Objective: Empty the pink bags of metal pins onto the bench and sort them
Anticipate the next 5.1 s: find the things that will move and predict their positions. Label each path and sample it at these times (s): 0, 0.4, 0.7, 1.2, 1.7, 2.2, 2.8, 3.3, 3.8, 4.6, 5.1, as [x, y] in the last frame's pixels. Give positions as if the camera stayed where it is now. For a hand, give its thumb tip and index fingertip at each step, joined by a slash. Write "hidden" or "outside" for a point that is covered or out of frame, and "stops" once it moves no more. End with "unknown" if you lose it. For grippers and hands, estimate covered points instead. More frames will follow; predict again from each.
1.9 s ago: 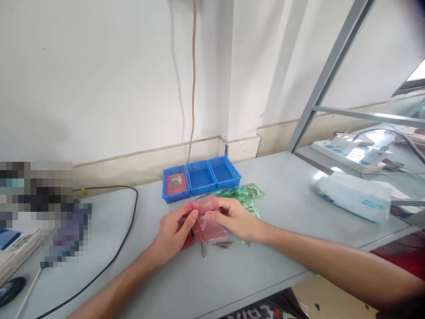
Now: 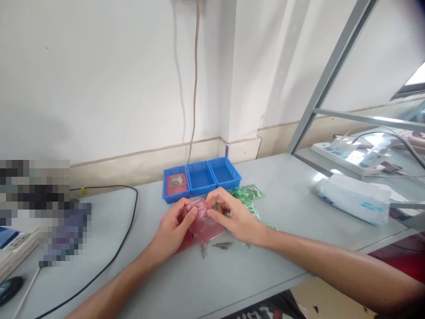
pink plastic bag of small parts: [205, 221] [208, 214] [204, 208] [201, 199] [204, 201] [202, 205] [211, 207] [205, 202] [198, 202] [203, 209] [172, 182]
left hand: [197, 208]/[197, 213] [188, 205]/[194, 196] [194, 209]/[201, 202] [194, 207]/[188, 190] [190, 210]/[200, 199] [190, 204]/[189, 212] [192, 214]/[202, 210] [191, 210]/[198, 201] [190, 204]/[190, 207] [187, 209]/[197, 200] [168, 186]/[168, 188]
right hand: [208, 211]/[208, 206] [211, 199]/[210, 194] [215, 196]/[207, 200] [212, 198]/[214, 200] [216, 196]/[217, 197] [212, 198]/[214, 201] [217, 194]/[215, 201] [212, 194]/[220, 204] [212, 196]/[211, 200] [212, 196]/[214, 200] [213, 196]/[210, 202]

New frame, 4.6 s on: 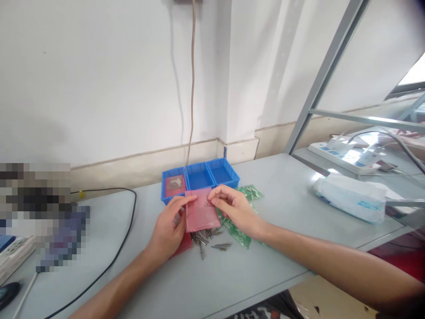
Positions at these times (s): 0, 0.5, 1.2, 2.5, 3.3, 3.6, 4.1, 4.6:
pink plastic bag of small parts: [201, 210] [171, 184] stops
pink plastic bag of small parts: [184, 244] [184, 244] [184, 244] [184, 244] [184, 244] [175, 238] [177, 242] [177, 243]
left hand: [186, 210]/[196, 201] [167, 188]/[167, 190] [164, 188]/[166, 185] [175, 195]/[176, 190] [181, 199]/[180, 191] [181, 199]/[183, 192] stops
right hand: [210, 197]/[212, 201] [211, 198]/[208, 203] [210, 200]/[208, 205] [209, 204]/[207, 209] [201, 246]/[190, 238] [202, 252]/[190, 246] [200, 248]/[188, 245] [198, 249]/[190, 244]

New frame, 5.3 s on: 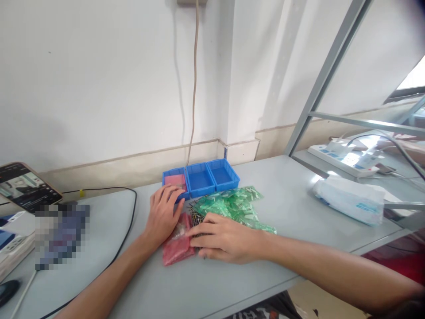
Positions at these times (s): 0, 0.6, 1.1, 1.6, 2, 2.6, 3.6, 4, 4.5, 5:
pink plastic bag of small parts: [178, 241] [181, 230] [203, 214] [207, 207] [205, 205] [206, 206] [196, 203] [194, 205] [198, 206] [201, 212]
left hand: [183, 200]/[185, 192] [179, 199]/[182, 191] [200, 221]/[199, 201] [196, 214]/[194, 210] [192, 218]/[199, 209] [187, 210]/[196, 202] [199, 216]/[200, 198] [191, 208]/[194, 196] [182, 209]/[193, 203] [182, 212]/[194, 203]
right hand: [198, 259]/[190, 248] [202, 242]/[186, 231] [209, 223]/[196, 203] [212, 210]/[203, 207] [213, 203]/[213, 209] [211, 202]/[210, 193] [208, 215]/[193, 205] [211, 211]/[199, 201] [216, 205]/[203, 201] [214, 204]/[208, 203]

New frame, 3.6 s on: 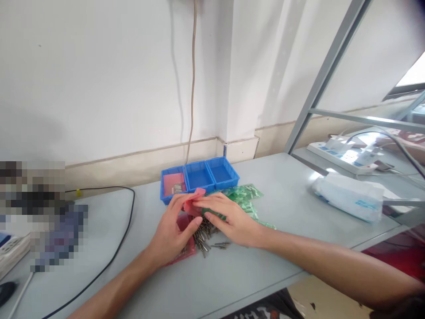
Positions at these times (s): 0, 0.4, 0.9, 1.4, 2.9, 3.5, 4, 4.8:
pink plastic bag of small parts: [195, 202] [193, 204] [197, 205] [200, 211] [199, 202] [202, 202] [194, 201] [196, 206]
left hand: [198, 215]/[199, 197] [189, 207]/[193, 195] [181, 208]/[192, 201] [181, 211]/[193, 202] [182, 208]/[191, 202] [186, 211]/[195, 199] [184, 203]/[186, 211] [186, 202]/[185, 214]
right hand: [207, 214]/[192, 204] [211, 209]/[198, 200] [216, 204]/[203, 199] [213, 203]/[207, 202] [214, 193]/[205, 200] [215, 198]/[205, 196] [209, 202]/[207, 204] [214, 200]/[209, 206]

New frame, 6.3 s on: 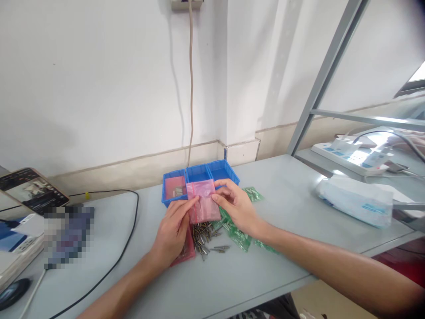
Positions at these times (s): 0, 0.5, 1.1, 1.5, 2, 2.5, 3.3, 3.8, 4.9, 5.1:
pink plastic bag of small parts: [203, 202] [198, 206] [195, 208] [197, 213] [204, 214] [199, 203] [191, 205] [199, 216] [201, 200] [203, 201]
left hand: [186, 213]/[198, 198] [186, 212]/[195, 207] [184, 209]/[184, 218] [187, 212]/[184, 222] [187, 218]/[197, 218] [185, 219]/[199, 202] [185, 207]/[185, 216] [186, 209]/[187, 223] [193, 213]/[201, 209] [194, 214]/[201, 211]
right hand: [213, 195]/[212, 190] [213, 198]/[205, 200] [209, 204]/[209, 209] [209, 204]/[215, 204] [211, 196]/[210, 199] [210, 197]/[213, 204] [207, 202]/[202, 216] [208, 203]/[206, 214] [209, 197]/[215, 204] [212, 194]/[219, 204]

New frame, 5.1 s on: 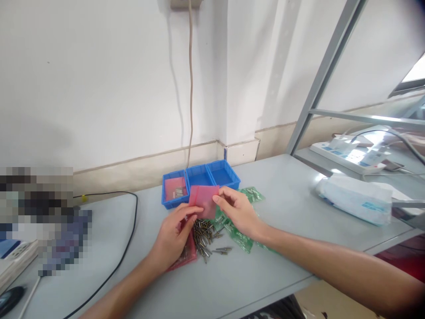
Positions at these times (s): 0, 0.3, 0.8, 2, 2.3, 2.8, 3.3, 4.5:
pink plastic bag of small parts: [204, 202] [207, 202] [205, 208] [202, 216] [204, 211] [192, 202] [180, 195] [175, 186]
left hand: [195, 216]/[203, 212] [194, 220]/[207, 211] [191, 220]/[202, 213] [189, 219]/[195, 210] [194, 224]/[202, 212] [187, 212]/[191, 199] [181, 203]/[182, 192] [177, 198]/[174, 183]
right hand: [214, 195]/[220, 205] [217, 192]/[220, 198] [213, 200]/[214, 187] [209, 207]/[219, 213] [210, 204]/[216, 210] [209, 203]/[206, 198] [210, 204]/[207, 199] [209, 206]/[207, 203]

